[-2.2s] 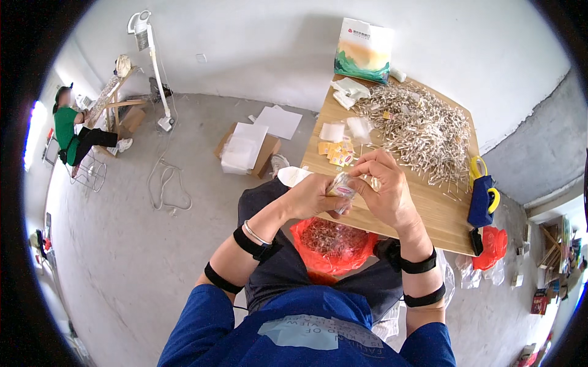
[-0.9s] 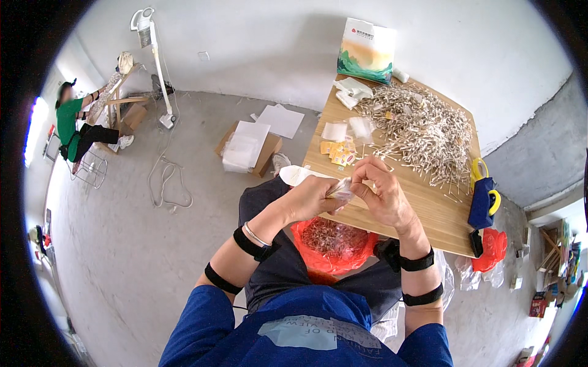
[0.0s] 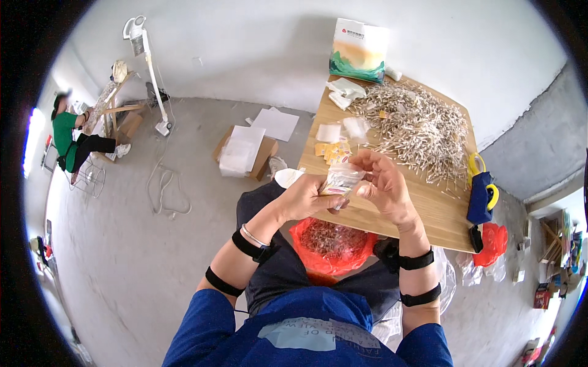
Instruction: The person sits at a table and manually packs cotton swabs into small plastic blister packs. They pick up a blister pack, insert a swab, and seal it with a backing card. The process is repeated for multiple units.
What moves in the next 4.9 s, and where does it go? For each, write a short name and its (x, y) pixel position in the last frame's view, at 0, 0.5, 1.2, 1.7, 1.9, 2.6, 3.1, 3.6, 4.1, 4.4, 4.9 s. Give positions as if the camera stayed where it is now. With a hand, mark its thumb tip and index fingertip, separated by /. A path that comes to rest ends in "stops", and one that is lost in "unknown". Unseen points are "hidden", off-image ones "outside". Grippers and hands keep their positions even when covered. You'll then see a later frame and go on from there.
small clear plastic pack of cotton swabs: (339, 183) (342, 190) (340, 200) (339, 201) (341, 199) (344, 195) (344, 197) (345, 195) (346, 198) (347, 195) (348, 200)
left hand: (345, 199)/(346, 194) (344, 192)/(342, 175) (342, 206)/(343, 196) (342, 204)/(342, 199) (343, 203)/(343, 199) (349, 194)/(347, 196) (345, 194)/(345, 197) (347, 194)/(346, 192) (344, 197)/(344, 196) (351, 200)/(351, 192) (349, 205)/(349, 199)
right hand: (356, 180)/(357, 164) (349, 195)/(347, 183) (347, 204)/(347, 195) (347, 202)/(349, 198) (348, 202)/(352, 198) (347, 201)/(348, 195) (348, 200)/(348, 197) (349, 199)/(349, 196) (350, 202)/(351, 198) (352, 199)/(354, 196) (353, 206)/(357, 197)

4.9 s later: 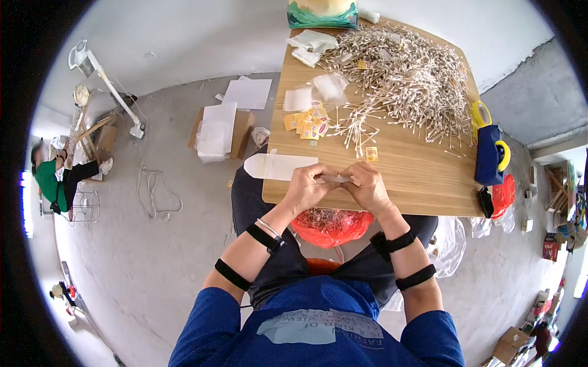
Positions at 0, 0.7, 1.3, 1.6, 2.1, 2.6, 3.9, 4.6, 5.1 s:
left hand: (336, 184)/(335, 177) (331, 180)/(330, 172) (328, 180)/(325, 169) (336, 179)/(336, 165) (335, 176)/(335, 165) (337, 174)/(336, 168) (331, 166)/(333, 169) (336, 163)/(336, 166) (338, 166)/(338, 167)
right hand: (342, 185)/(345, 174) (340, 182)/(342, 169) (338, 179)/(342, 168) (336, 180)/(342, 163) (343, 179)/(345, 169) (340, 177)/(340, 167) (344, 168)/(340, 165) (343, 165)/(340, 163) (347, 170)/(345, 170)

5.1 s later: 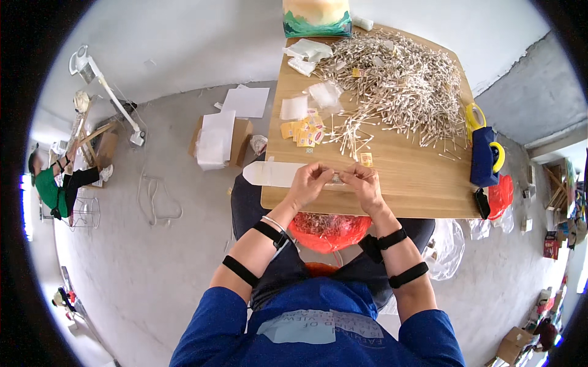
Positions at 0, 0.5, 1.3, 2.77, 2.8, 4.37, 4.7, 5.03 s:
left hand: (333, 171)/(334, 172) (340, 183)/(336, 171) (326, 173)/(333, 171) (335, 185)/(336, 183) (336, 185)/(337, 183) (331, 185)/(337, 175) (334, 177)/(332, 168) (336, 181)/(336, 176)
right hand: (342, 175)/(341, 175) (341, 176)/(342, 177) (340, 175)/(341, 175) (342, 188)/(343, 186) (342, 189)/(343, 186) (346, 187)/(343, 179) (344, 177)/(344, 170) (341, 182)/(343, 177)

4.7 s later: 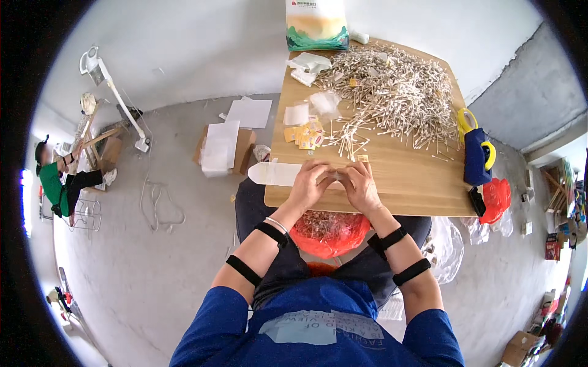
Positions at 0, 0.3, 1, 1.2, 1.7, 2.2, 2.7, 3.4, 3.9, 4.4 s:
left hand: (333, 178)/(331, 170) (335, 181)/(335, 177) (332, 179)/(334, 179) (335, 180)/(336, 180) (336, 192)/(335, 182) (334, 190)/(335, 182) (335, 186)/(336, 176) (331, 181)/(337, 178) (330, 177)/(335, 176) (334, 175)/(336, 176)
right hand: (343, 178)/(342, 171) (340, 182)/(342, 178) (341, 184)/(340, 181) (340, 183)/(338, 180) (341, 187)/(343, 183) (342, 190)/(342, 181) (340, 188)/(342, 178) (342, 183)/(341, 181) stops

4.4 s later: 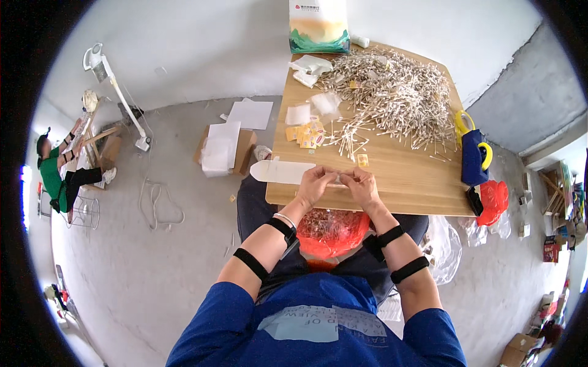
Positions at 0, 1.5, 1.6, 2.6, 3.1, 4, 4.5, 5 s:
small clear plastic pack of cotton swabs: (337, 181) (336, 180) (336, 179) (338, 196) (344, 205) stops
left hand: (334, 173)/(336, 173) (330, 182)/(334, 173) (329, 181)/(334, 172) (332, 198)/(341, 182) (345, 223)/(351, 205) (352, 223)/(355, 209) (351, 227)/(356, 210) (340, 226)/(348, 206)
right hand: (341, 176)/(342, 175) (344, 186)/(342, 174) (343, 185)/(341, 172) (345, 173)/(340, 176) (340, 192)/(327, 194) (338, 193)/(321, 195) (337, 196)/(325, 197) (339, 189)/(326, 196)

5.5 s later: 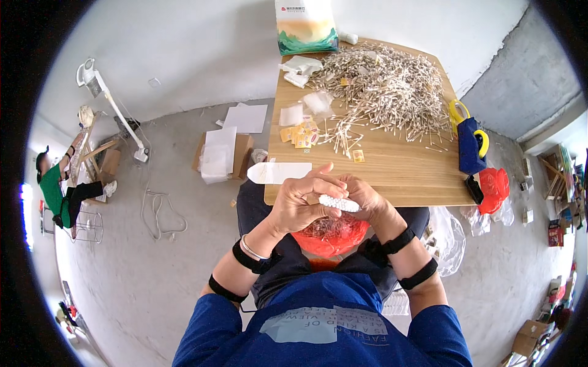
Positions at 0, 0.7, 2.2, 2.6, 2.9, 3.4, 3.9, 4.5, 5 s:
left hand: (339, 217)/(340, 199) (339, 218)/(342, 193) (354, 224)/(356, 202) (341, 220)/(341, 200) (348, 221)/(345, 195) (351, 223)/(347, 207) (347, 216)/(341, 195) (332, 207)/(338, 184) (331, 206)/(337, 172)
right hand: (334, 182)/(320, 189) (338, 174)/(327, 178) (333, 199)/(318, 185) (331, 183)/(323, 189) (329, 178)/(320, 182) (325, 188)/(320, 188) (323, 173)/(311, 171) (331, 170)/(317, 168) (329, 168)/(318, 167)

